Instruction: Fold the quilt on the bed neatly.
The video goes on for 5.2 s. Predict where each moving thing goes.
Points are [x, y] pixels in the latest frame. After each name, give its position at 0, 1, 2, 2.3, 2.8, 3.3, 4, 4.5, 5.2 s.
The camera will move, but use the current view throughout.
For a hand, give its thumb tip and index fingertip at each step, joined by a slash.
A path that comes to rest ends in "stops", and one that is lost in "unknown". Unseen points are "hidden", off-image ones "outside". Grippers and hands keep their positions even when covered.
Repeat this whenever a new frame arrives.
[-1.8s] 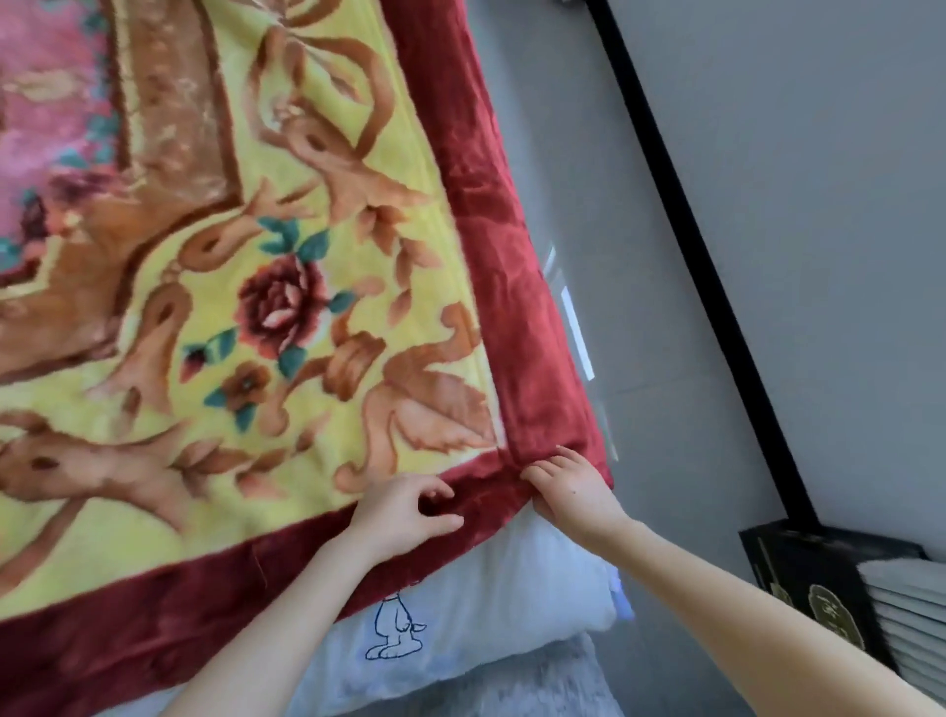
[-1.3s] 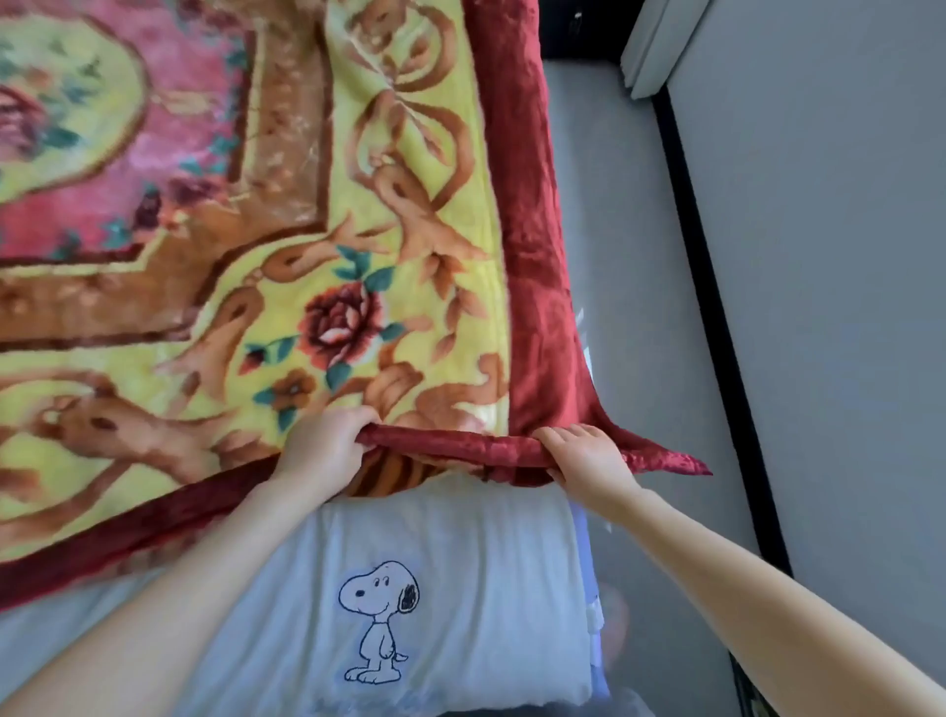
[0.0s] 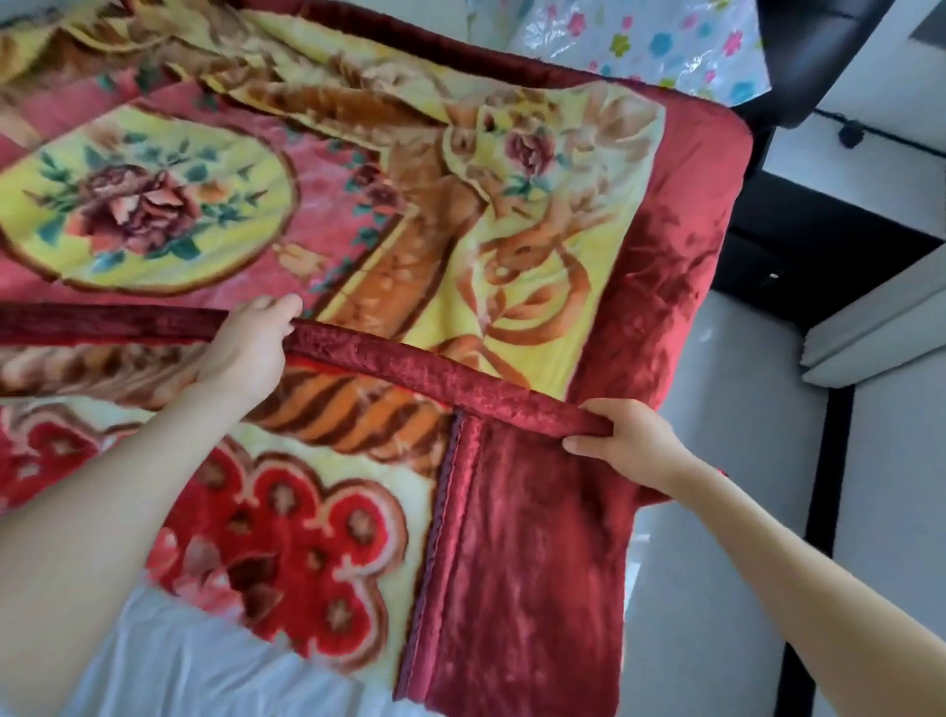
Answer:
red and yellow floral quilt: [347, 318] [416, 226] [336, 206] [381, 229] [440, 201] [456, 244] [485, 215] [530, 209] [551, 125]
left hand: [259, 332]/[294, 313] [377, 233]/[368, 243] [284, 116]/[275, 116] [348, 181]/[326, 183] [415, 216]/[388, 197] [475, 293]/[449, 269] [538, 270]/[506, 245] unknown
right hand: [560, 442]/[563, 427] [610, 285]/[604, 264] [464, 209]/[465, 217] [474, 228]/[479, 233] [574, 271]/[586, 268] [651, 279]/[656, 271] [667, 249]/[673, 250] [709, 181]/[726, 200] [725, 154]/[723, 136]

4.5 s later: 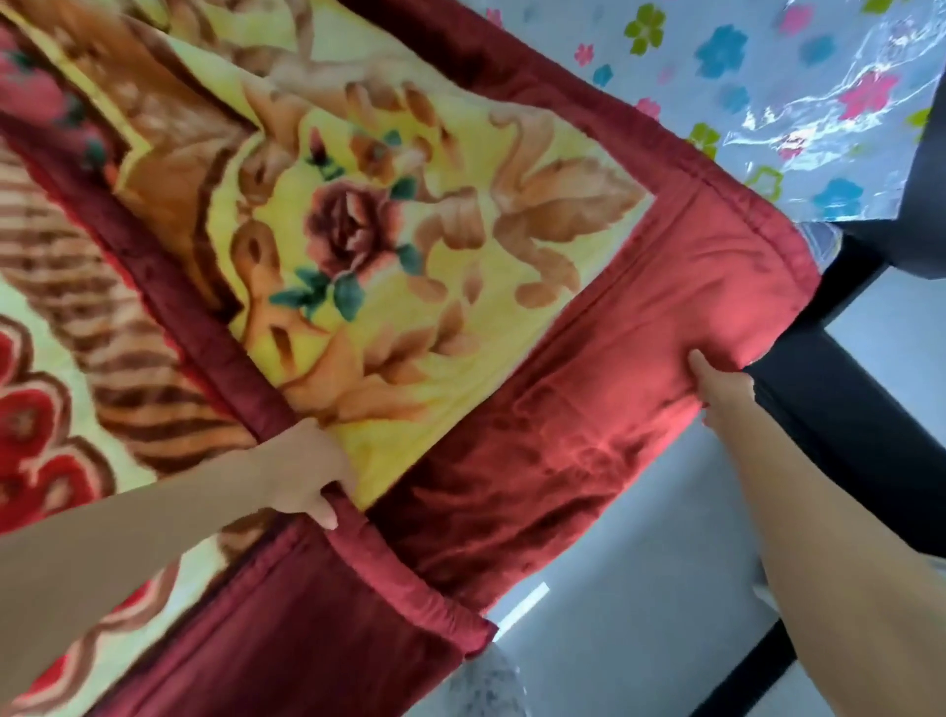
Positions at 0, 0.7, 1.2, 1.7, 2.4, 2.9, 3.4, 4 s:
red and yellow floral quilt: [325, 325] [32, 364] outside outside outside outside outside outside
right hand: [686, 351]/[714, 380] [518, 514]/[509, 492] outside outside outside outside outside outside

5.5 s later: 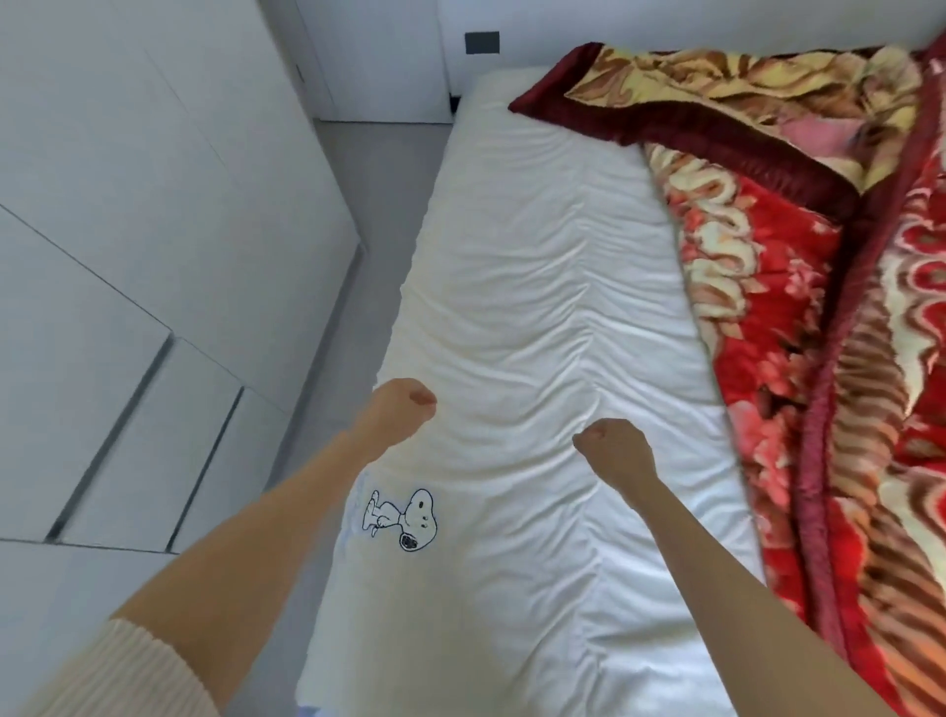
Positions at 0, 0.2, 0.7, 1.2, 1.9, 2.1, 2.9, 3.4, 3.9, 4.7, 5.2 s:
red and yellow floral quilt: [828, 281] [828, 281] [828, 281] [828, 281] [828, 281] [828, 281] [670, 33] outside outside outside [859, 32]
left hand: [430, 406]/[436, 404] [423, 374]/[429, 375] [355, 268]/[356, 275] [328, 160]/[324, 162] outside/[394, 2] outside outside outside outside outside [900, 35]/[900, 42]
right hand: [576, 437]/[581, 447] [571, 415]/[571, 429] [483, 367]/[479, 377] [432, 235]/[427, 253] [460, 58]/[466, 67] [483, 51]/[488, 63] [531, 101]/[525, 114] outside outside outside [903, 37]/[927, 42]

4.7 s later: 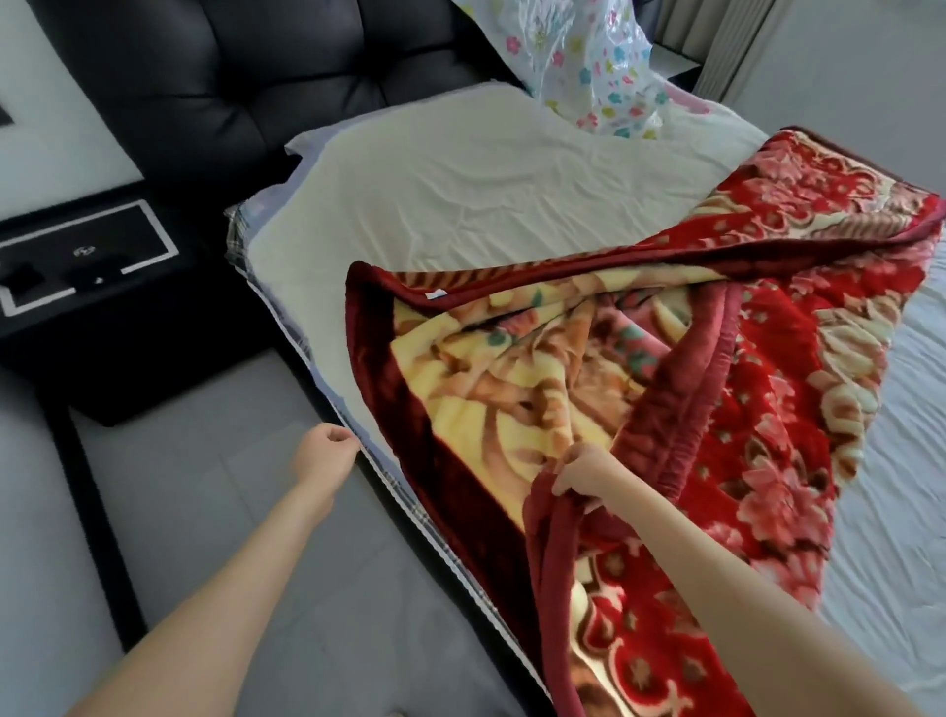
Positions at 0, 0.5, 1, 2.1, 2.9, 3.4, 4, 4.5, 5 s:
red and yellow floral quilt: [680, 384] [561, 332] [511, 339] [589, 360] [604, 385] [598, 400] [596, 397] [615, 341] [615, 341]
left hand: [353, 442]/[357, 438] [351, 344]/[341, 347] [370, 331]/[361, 337] [492, 439]/[489, 442] [468, 439]/[458, 428] [448, 436]/[437, 431] [434, 433]/[422, 422] [444, 348]/[431, 350] [376, 291]/[364, 289]
right hand: [555, 490]/[556, 477] [435, 319]/[449, 293] [413, 285]/[419, 285] [585, 472]/[597, 474] [523, 424]/[531, 407] [657, 704]/outside outside [609, 422]/[612, 433] [521, 315]/[527, 312]

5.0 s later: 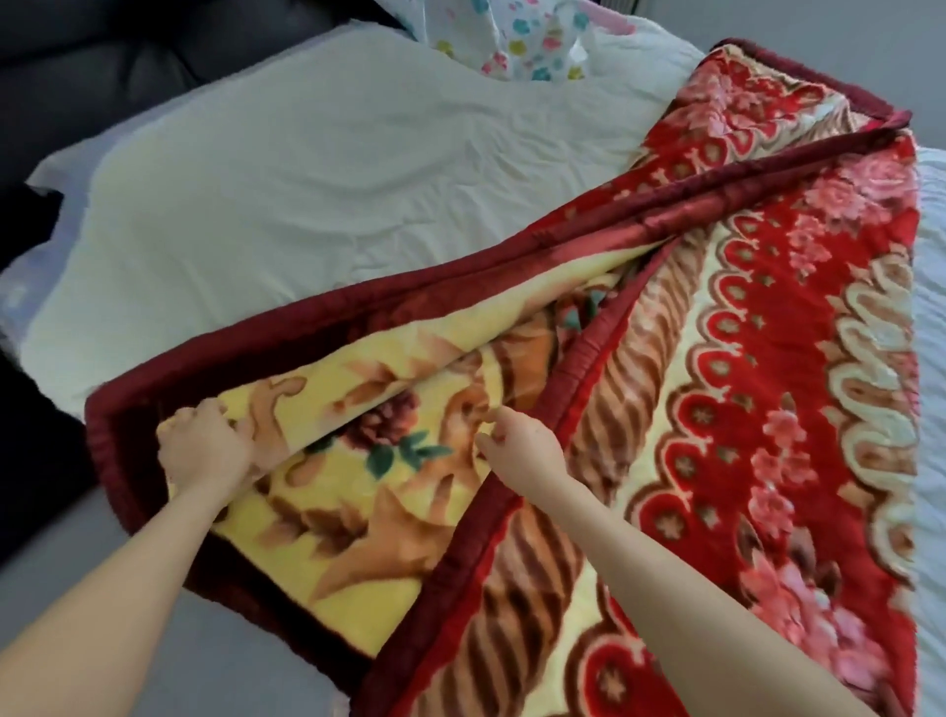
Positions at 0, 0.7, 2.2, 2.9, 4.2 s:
red and yellow floral quilt: [606, 362] [583, 371] [635, 490] [639, 494] [617, 354]
left hand: [236, 422]/[216, 419] [230, 388]/[219, 381] [398, 683]/[347, 646] [472, 676]/[455, 620] [816, 487]/[797, 422]
right hand: [479, 426]/[485, 409] [338, 360]/[358, 360] outside outside [877, 439]/[893, 465]

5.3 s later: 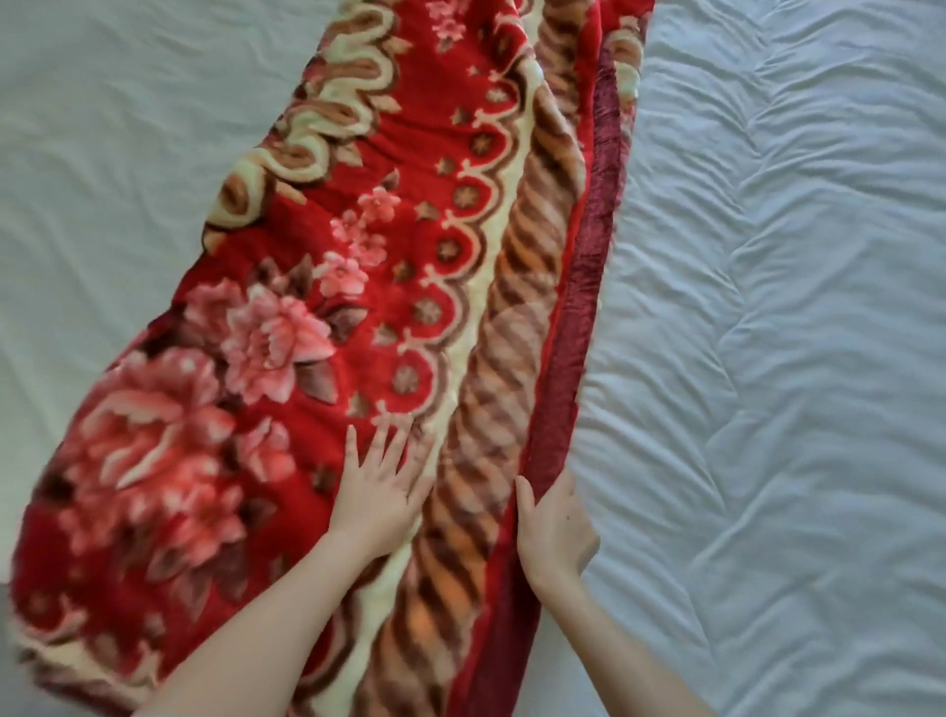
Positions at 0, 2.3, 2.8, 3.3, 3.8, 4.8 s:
red and yellow floral quilt: [384, 310] [299, 169] [388, 193] [413, 186] [407, 179] [367, 200]
left hand: [430, 470]/[425, 439] [11, 154]/[50, 166] [231, 242]/[262, 233] [286, 171]/[288, 160] [240, 221]/[307, 197] [168, 220]/[240, 198]
right hand: [526, 472]/[559, 482] [663, 364]/[675, 377] [484, 329]/[483, 286] [569, 303]/[593, 276] [528, 311]/[541, 284] [529, 379]/[503, 353]

